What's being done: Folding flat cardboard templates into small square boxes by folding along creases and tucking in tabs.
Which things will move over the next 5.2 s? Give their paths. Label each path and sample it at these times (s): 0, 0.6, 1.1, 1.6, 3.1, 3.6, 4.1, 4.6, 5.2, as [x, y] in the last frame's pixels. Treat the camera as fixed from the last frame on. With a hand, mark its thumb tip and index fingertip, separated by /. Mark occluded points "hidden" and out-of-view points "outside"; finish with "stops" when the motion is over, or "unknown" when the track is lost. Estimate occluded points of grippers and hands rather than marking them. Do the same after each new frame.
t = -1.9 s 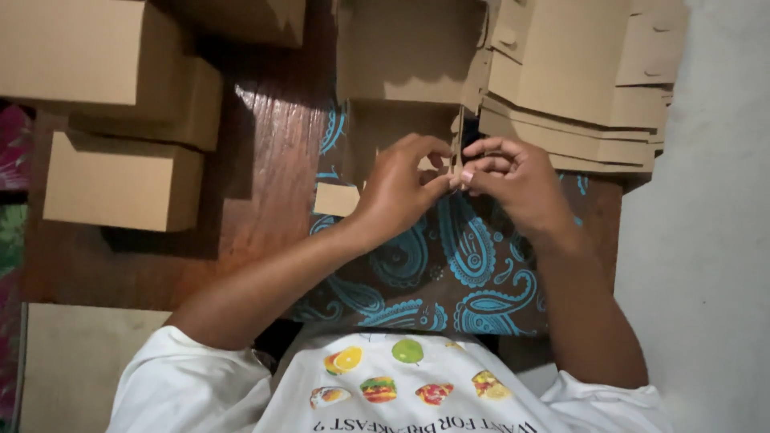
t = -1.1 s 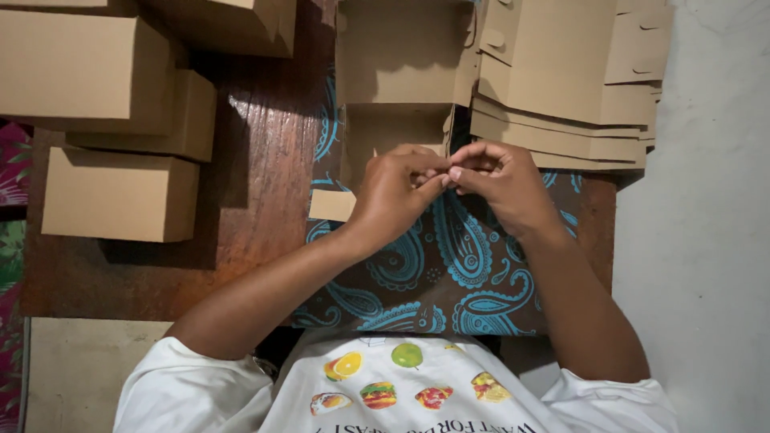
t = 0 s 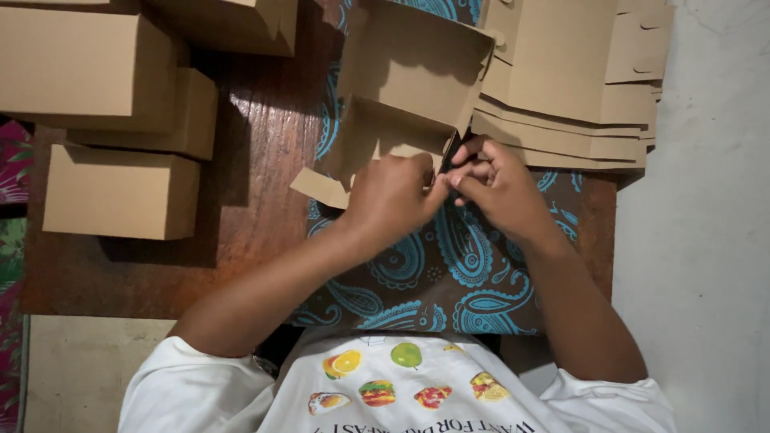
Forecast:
brown cardboard box with hinged lid: [403, 106] [408, 106] [431, 94] [423, 96] [417, 86] stops
left hand: [445, 180]/[423, 186] [445, 193]/[444, 171] [354, 131]/[340, 136] [378, 175]/[357, 182] [365, 146]/[362, 149] [368, 137]/[366, 142] [367, 141]/[365, 146] [371, 140]/[369, 146] [375, 144]/[370, 152]
right hand: [451, 179]/[452, 158] [453, 176]/[452, 124] [477, 160]/[465, 120] [460, 168]/[465, 132] [393, 147]/[400, 141] [388, 150]/[370, 130] [388, 150]/[373, 125] [386, 154]/[373, 130] [382, 163]/[374, 131]

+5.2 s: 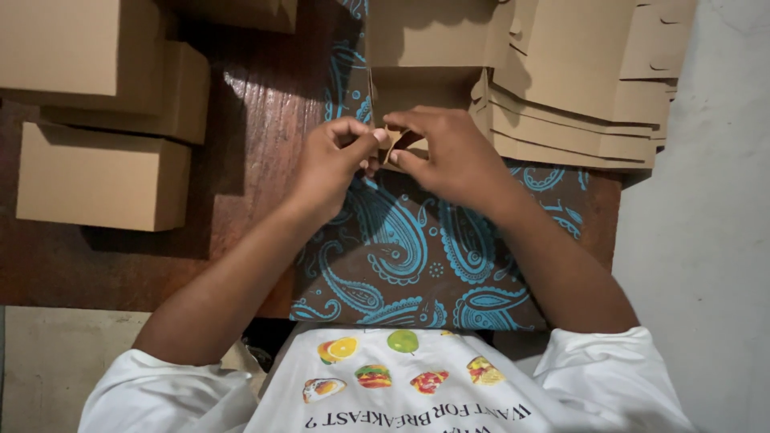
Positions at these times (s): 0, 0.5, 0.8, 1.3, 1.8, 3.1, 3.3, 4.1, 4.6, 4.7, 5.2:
left hand: [383, 133]/[377, 142] [381, 131]/[378, 139] [387, 136]/[379, 140] [382, 138]/[376, 140] [381, 141]/[376, 145] [386, 136]/[391, 140] [388, 137]/[391, 140] [391, 145]/[381, 143] [386, 144]/[370, 137] [383, 139]/[361, 137] [363, 111]/[358, 93]
right hand: [392, 155]/[384, 120] [389, 159]/[377, 121] [387, 158]/[376, 130] [395, 145]/[384, 132] [394, 148]/[386, 133] [389, 158]/[390, 136] [390, 153]/[390, 135] [391, 155]/[385, 99] [423, 148]/[409, 92] [493, 73]/[486, 51] [489, 65]/outside

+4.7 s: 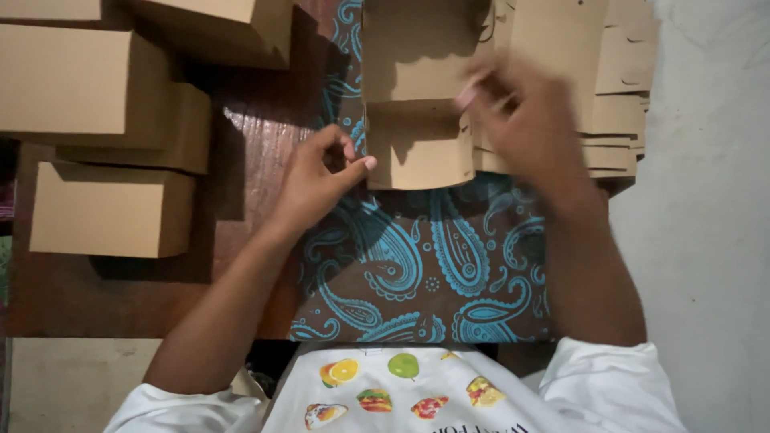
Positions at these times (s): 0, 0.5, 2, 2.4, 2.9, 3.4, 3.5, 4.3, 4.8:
brown cardboard box with hinged lid: [417, 99] [405, 83] [399, 113] [393, 113] [392, 114] [390, 114] [391, 111] [250, 203] [73, 204]
left hand: [372, 160]/[351, 159] [350, 135]/[345, 119] [365, 165]/[357, 113] [368, 164]/[356, 110] [359, 141]/[356, 110] [349, 136]/[328, 91] [351, 137]/[333, 95] [174, 229]/[156, 189] [66, 251]/outside
right hand: [466, 95]/[458, 76] [463, 88]/[463, 24] [466, 133]/[444, 113] [444, 159]/[425, 118] [431, 142]/[426, 83] [429, 147]/[428, 118] [430, 147]/[427, 108] [402, 172]/[379, 104] [413, 159]/[375, 112]

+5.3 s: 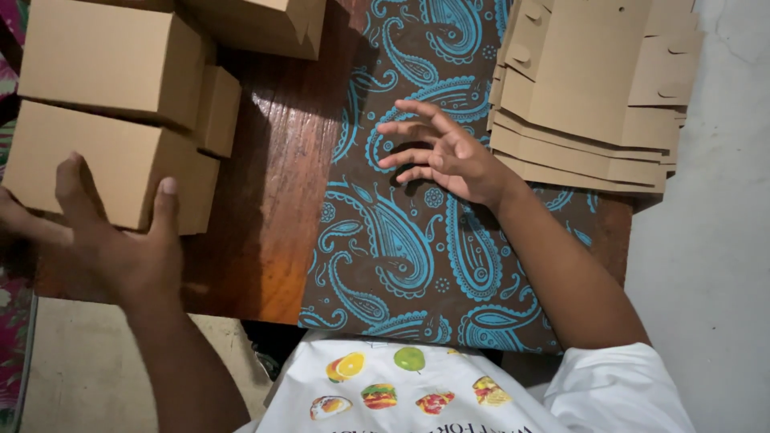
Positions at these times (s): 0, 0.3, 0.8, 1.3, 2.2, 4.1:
brown cardboard box with hinged lid: [99, 166] [106, 159] [144, 165] stops
flat die-cut cardboard box template: [586, 64] [586, 64] [586, 64] [586, 64] [597, 46] outside
left hand: [166, 180]/[83, 159] [174, 171]/[87, 149] [329, 211]/[317, 189] [442, 152]/[437, 148] [435, 146]/[442, 133] [513, 139]/[519, 94]
right hand: [431, 162]/[398, 107] [432, 159]/[399, 109] [436, 181]/[415, 164] [563, 136]/[559, 82] [630, 52]/[620, 52] outside

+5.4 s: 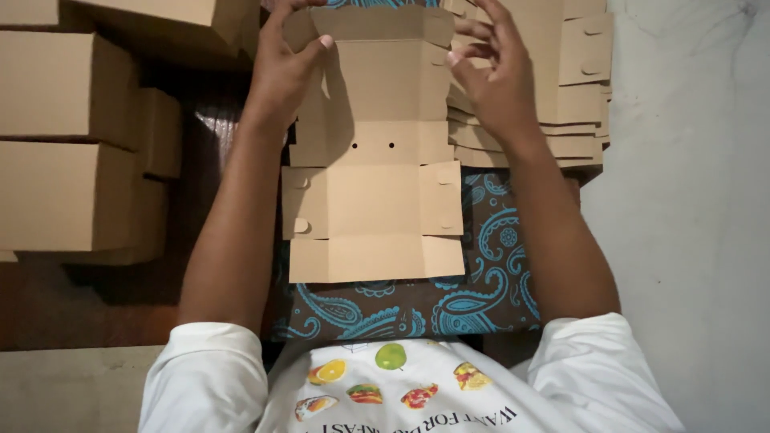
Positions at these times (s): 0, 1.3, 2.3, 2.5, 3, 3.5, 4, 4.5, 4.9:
flat die-cut cardboard box template: [374, 147] [374, 167] stops
left hand: [328, 40]/[328, 8] [397, 93]/[403, 73] [397, 96]/[409, 73] [403, 96]/[411, 79] [399, 100]/[409, 73] [406, 99]/[414, 66] [409, 104]/[420, 74] [406, 102]/[413, 76] [409, 104]/[411, 76]
right hand: [454, 55]/outside [412, 82]/[408, 50] [422, 77]/[417, 53] [426, 71]/[411, 53] [418, 68]/[420, 52] [416, 67]/[420, 56] [417, 63]/[424, 53] [426, 67]/[425, 62] [430, 70]/[430, 61]

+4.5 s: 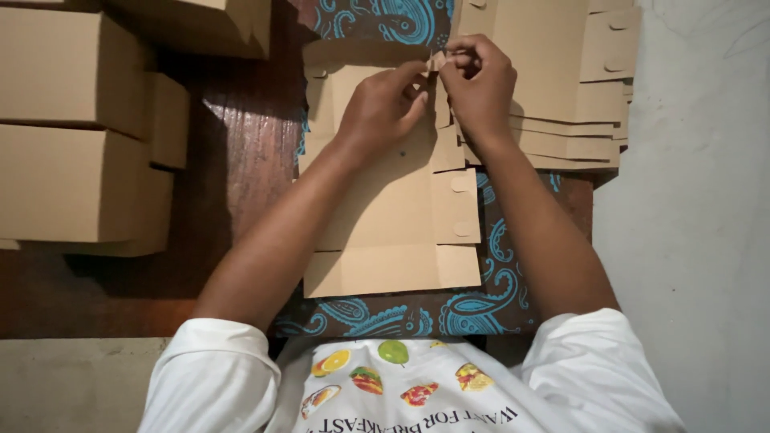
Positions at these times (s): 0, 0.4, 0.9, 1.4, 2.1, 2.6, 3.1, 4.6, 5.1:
flat die-cut cardboard box template: [387, 166] [387, 165] [388, 163] [388, 164] [381, 160] [376, 164] [371, 165] [365, 168] [365, 169]
left hand: [422, 97]/[431, 70] [426, 99]/[429, 69] [425, 98]/[432, 70] [427, 102]/[433, 70] [324, 83]/[314, 55] [345, 89]/[338, 61] [316, 62]/[324, 54] [314, 58]/[312, 51] [311, 56]/[310, 52]
right hand: [445, 61]/[444, 55] [449, 64]/[450, 54] [442, 60]/[448, 62] [440, 59]/[440, 57] [428, 63]/[428, 45] [352, 113]/[332, 43] [353, 119]/[342, 77] [346, 138]/[323, 66] [347, 134]/[326, 66]

